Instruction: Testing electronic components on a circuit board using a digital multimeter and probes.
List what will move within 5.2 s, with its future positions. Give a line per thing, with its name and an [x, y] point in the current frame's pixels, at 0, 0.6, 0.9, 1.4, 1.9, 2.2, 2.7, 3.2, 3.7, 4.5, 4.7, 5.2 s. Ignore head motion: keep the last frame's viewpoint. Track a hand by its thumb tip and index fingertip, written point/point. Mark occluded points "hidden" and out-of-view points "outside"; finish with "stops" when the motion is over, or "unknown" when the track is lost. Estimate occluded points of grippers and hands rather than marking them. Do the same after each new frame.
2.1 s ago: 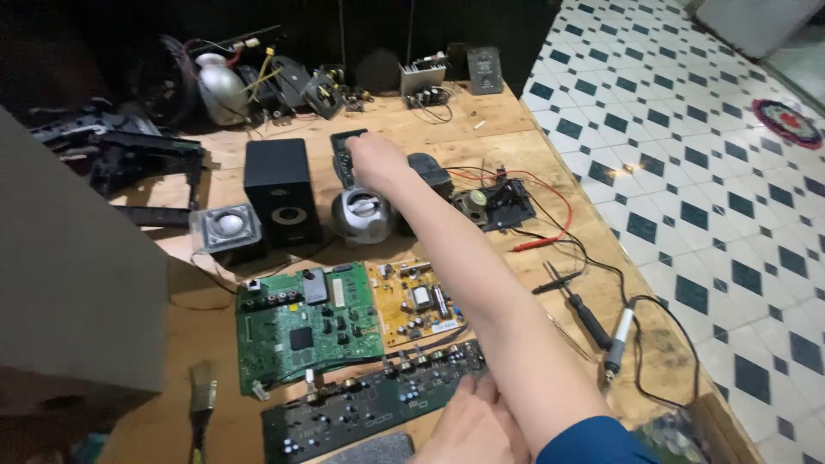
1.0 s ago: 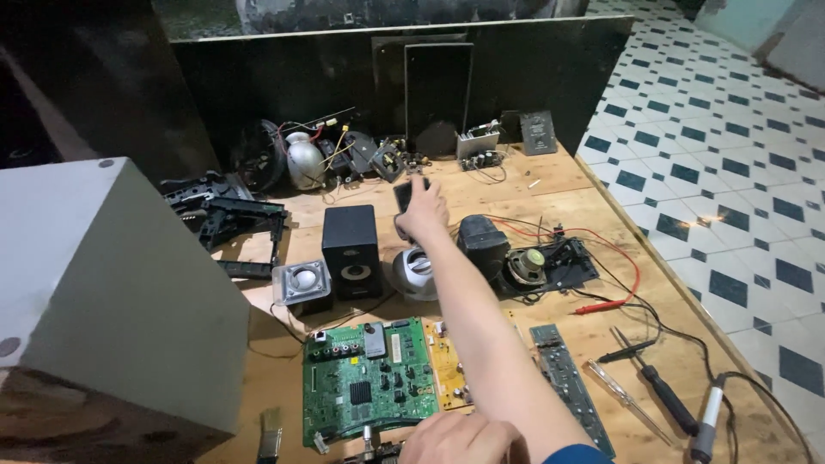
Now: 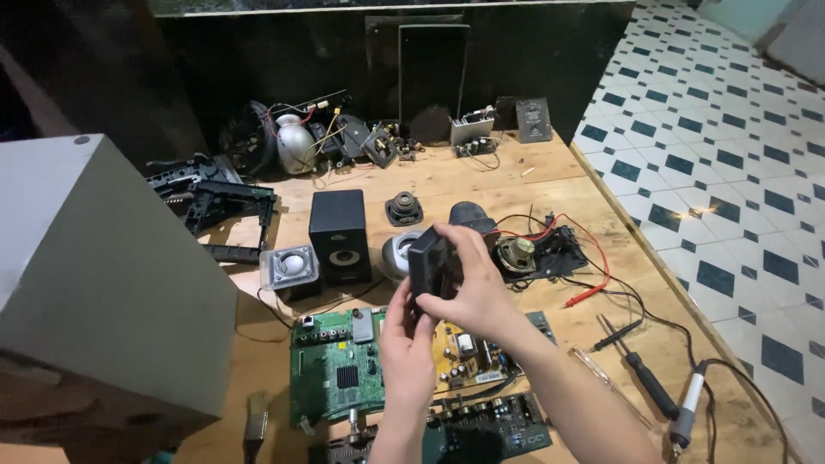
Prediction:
black digital multimeter: [429, 271] [453, 282] [451, 284] [477, 283] [488, 289] [480, 285] [451, 282] [451, 282] [454, 224] [427, 177] [404, 175] [404, 180]
left hand: [428, 316]/[412, 277] [441, 316]/[424, 280] [440, 316]/[423, 281] [460, 320]/[447, 282] [475, 328]/[461, 289] [470, 325]/[454, 288] [433, 310]/[421, 278] [431, 312]/[424, 276] [374, 301]/[356, 286] [372, 303]/[359, 288] [365, 305]/[355, 290] [372, 305]/[364, 290]
right hand: [427, 298]/[435, 227] [459, 286]/[466, 285] [457, 288]/[468, 290] [482, 289]/[496, 301] [495, 288]/[511, 312] [488, 284]/[506, 312] [492, 288]/[493, 289] [460, 263]/[452, 228] [480, 217]/[471, 188] [446, 173]/[441, 156] [420, 174]/[414, 159] [420, 177]/[413, 165]

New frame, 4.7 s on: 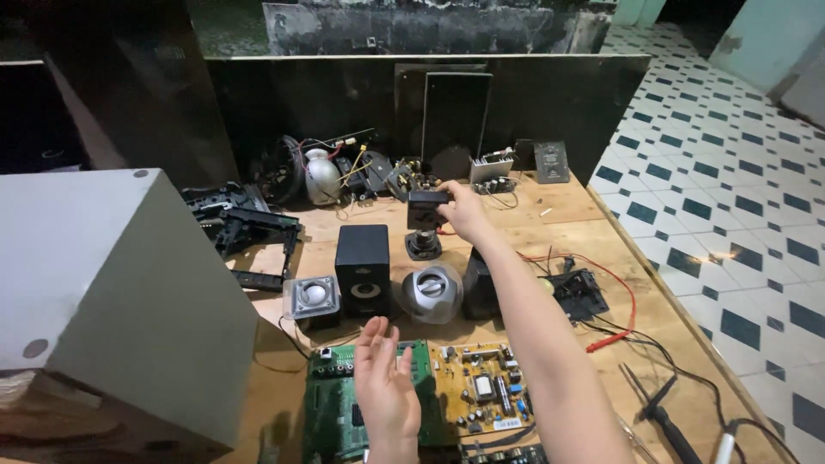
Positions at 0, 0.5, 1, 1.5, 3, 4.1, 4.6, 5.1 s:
black digital multimeter: [427, 211] [426, 216] [427, 220] [426, 223] [427, 242] stops
black test probe: [659, 396] [659, 396] [659, 396] [659, 396] [659, 396] [659, 396] [710, 403] [655, 368]
left hand: [386, 339]/[376, 323] [393, 340]/[385, 323] [390, 339]/[384, 322] [391, 339]/[386, 323] [391, 338]/[389, 323] [428, 343]/[421, 325] [425, 345]/[422, 326] [433, 346]/[431, 330]
right hand: [442, 210]/[436, 196] [441, 213]/[435, 201] [444, 217]/[435, 207] [446, 220]/[437, 209] [443, 224]/[435, 219] outside [654, 374]/[675, 367] [607, 327]/[635, 331]

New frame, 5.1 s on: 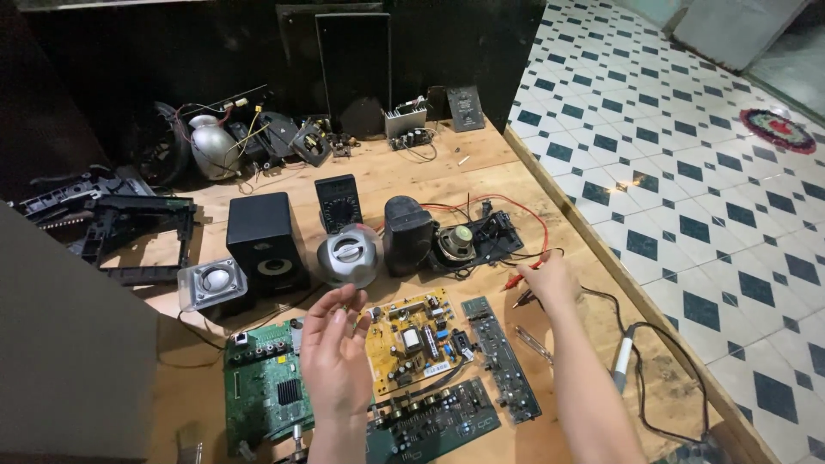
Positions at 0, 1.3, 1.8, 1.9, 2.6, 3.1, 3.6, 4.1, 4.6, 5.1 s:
red test probe: [521, 275] [524, 212] [495, 358] [487, 364] [494, 361] [391, 316] [340, 320] [358, 309] [374, 316] [390, 313]
black test probe: [527, 296] [508, 237] [493, 375] [489, 379] [496, 383] [466, 340] [405, 326] [435, 309] [449, 315] [455, 316]
left hand: [340, 312]/[337, 296] [369, 313]/[371, 297] [475, 378]/[477, 329] [484, 386]/[492, 329] [502, 390]/[509, 331] [400, 318]/[412, 299] [343, 310]/[345, 294] [364, 315]/[365, 297] [375, 311]/[377, 310] [394, 315]/[393, 312]
right hand: [519, 262]/[544, 262] [517, 228]/[543, 176] [496, 372]/[517, 325] [495, 375]/[521, 328] [531, 350]/[557, 321] [504, 311]/[490, 319] [396, 326]/[400, 318] [461, 303]/[459, 304] [462, 308]/[464, 311] [466, 304]/[464, 304]

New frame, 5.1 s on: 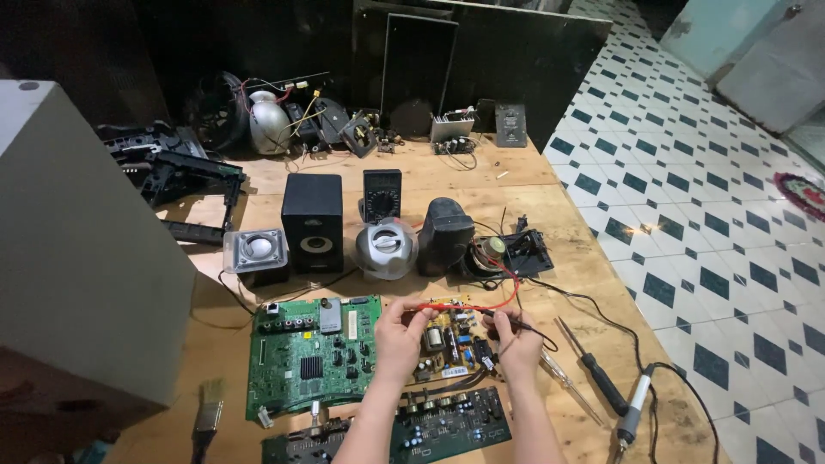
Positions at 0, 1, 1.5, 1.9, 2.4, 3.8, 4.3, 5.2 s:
red test probe: [429, 307] [456, 320] [463, 310] [460, 309] [465, 310] [456, 309] [449, 302] [428, 299]
black test probe: [501, 318] [493, 321] [502, 319] [503, 320] [507, 319] [501, 324] [497, 315] [479, 316]
left hand: [428, 311]/[427, 307] [453, 324]/[458, 316] [463, 310]/[464, 313] [462, 308]/[461, 313] [459, 309]/[460, 310] [454, 308]/[454, 313] [440, 303]/[440, 305] [429, 300]/[429, 298]
right hand: [497, 313]/[495, 313] [491, 317]/[489, 319] [490, 318]/[486, 330] [489, 318]/[488, 337] [501, 312]/[495, 317] [497, 314]/[495, 319] [488, 311]/[489, 314] [470, 313]/[470, 311]

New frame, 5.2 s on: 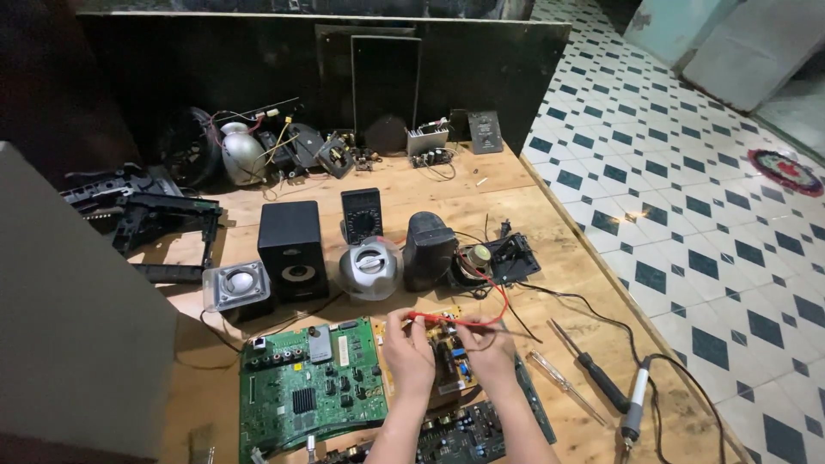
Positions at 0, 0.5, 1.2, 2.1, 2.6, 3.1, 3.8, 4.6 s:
red test probe: [415, 317] [419, 318] [436, 327] [441, 324] stops
black test probe: [469, 329] [474, 349] [484, 344] [478, 337] [480, 341] stops
left hand: [416, 318]/[416, 315] [420, 318]/[417, 315] [436, 323]/[433, 324] [441, 326]/[439, 328] [444, 329]/[440, 336] [438, 326]/[433, 330] [452, 331]/[446, 338] [451, 332]/[442, 343]
right hand: [460, 326]/[460, 324] [469, 349]/[464, 342] [489, 343]/[486, 341] [482, 337]/[475, 333] [486, 339]/[477, 340] [494, 341]/[489, 340] [481, 343]/[479, 343] [475, 344]/[475, 343]

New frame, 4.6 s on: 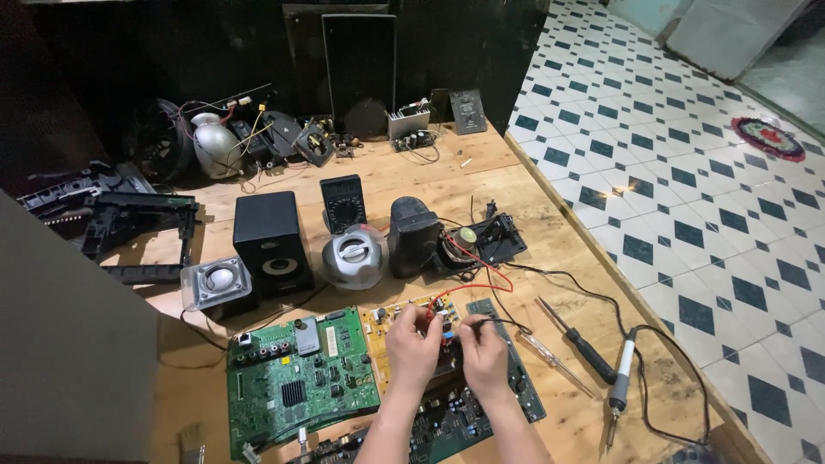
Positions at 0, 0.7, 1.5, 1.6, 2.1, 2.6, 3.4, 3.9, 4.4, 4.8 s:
red test probe: [431, 314] [445, 317] [436, 319] [433, 325] [422, 316] [418, 321] [416, 327] [414, 315] stops
black test probe: [469, 327] [474, 325] [471, 331] [475, 332] [470, 332] [486, 329] [462, 346] [464, 336] [453, 302] [440, 289]
left hand: [438, 316]/[430, 327] [452, 319]/[445, 321] [442, 318]/[434, 325] [436, 314]/[433, 319] [418, 305]/[413, 311] [411, 301]/[414, 302] [418, 306]/[414, 318] [408, 301]/[410, 312] stops
right hand: [464, 327]/[463, 325] [470, 326]/[472, 328] [464, 330]/[463, 332] [474, 328]/[469, 329] [477, 329]/[468, 326] [489, 325]/[485, 323] [450, 342]/[448, 342] [460, 334]/[456, 327] [449, 286]/[444, 285] [432, 292]/[433, 284]

